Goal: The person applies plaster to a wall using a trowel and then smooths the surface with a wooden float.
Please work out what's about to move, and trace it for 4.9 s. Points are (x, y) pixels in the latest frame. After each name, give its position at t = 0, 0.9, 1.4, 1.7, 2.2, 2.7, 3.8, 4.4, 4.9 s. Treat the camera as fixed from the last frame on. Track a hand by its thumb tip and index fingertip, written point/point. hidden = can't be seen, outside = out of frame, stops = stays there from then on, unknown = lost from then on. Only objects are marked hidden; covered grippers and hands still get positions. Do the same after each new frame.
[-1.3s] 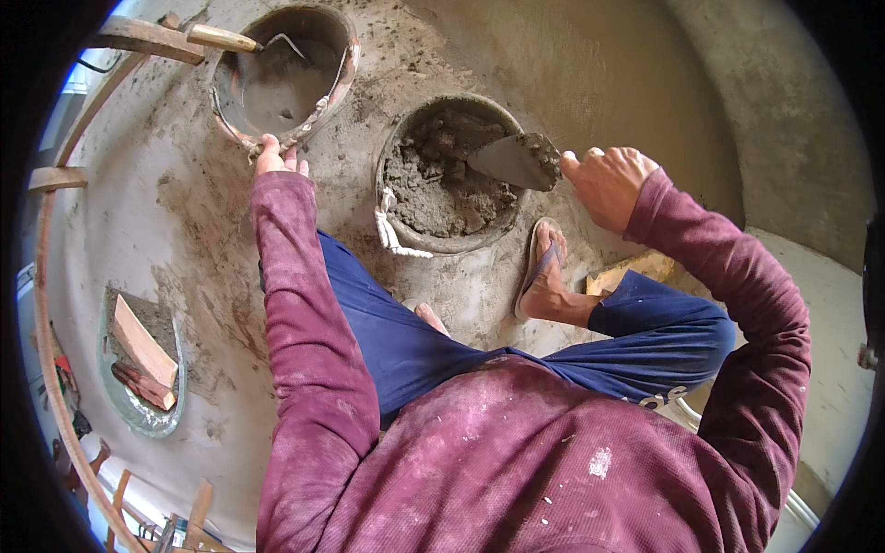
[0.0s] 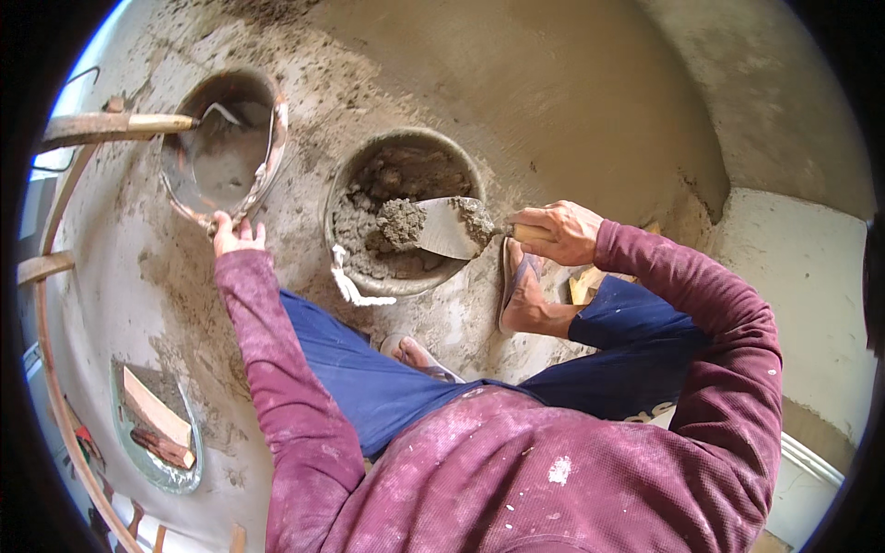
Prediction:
steel trowel with wooden handle: (473, 228) (512, 112) (494, 99) (507, 127) (464, 72) (524, 142) (441, 195) (452, 228) (452, 228)
long wooden float: (597, 279) (597, 279) (597, 279) (597, 279) (597, 279) (597, 279) hidden (599, 268) (627, 214)
left hand: (219, 211)/(219, 214) (229, 332)/(238, 329) (262, 352)/(261, 342) (269, 348)/(265, 339) (276, 377)/(270, 363) unknown
right hand: (530, 250)/(521, 229) (554, 131)/(552, 118) (527, 103)/(525, 100) (544, 131)/(540, 123) (499, 67)/(492, 60) (560, 144)/(557, 138) (477, 214)/(460, 208) (605, 275)/(609, 290) (626, 234)/(643, 221)

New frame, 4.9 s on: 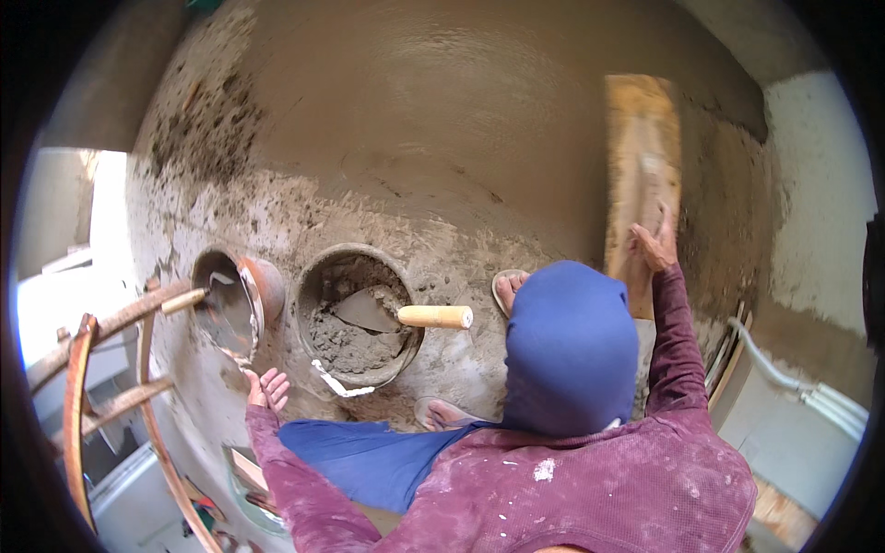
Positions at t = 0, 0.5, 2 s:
long wooden float: (642, 194) (388, 175) (457, 152)
left hand: (249, 369)/(274, 370) (297, 425)/(308, 422) (286, 424)/(298, 419)
right hand: (638, 226)/(657, 199) (391, 174)/(380, 148) (476, 165)/(457, 137)

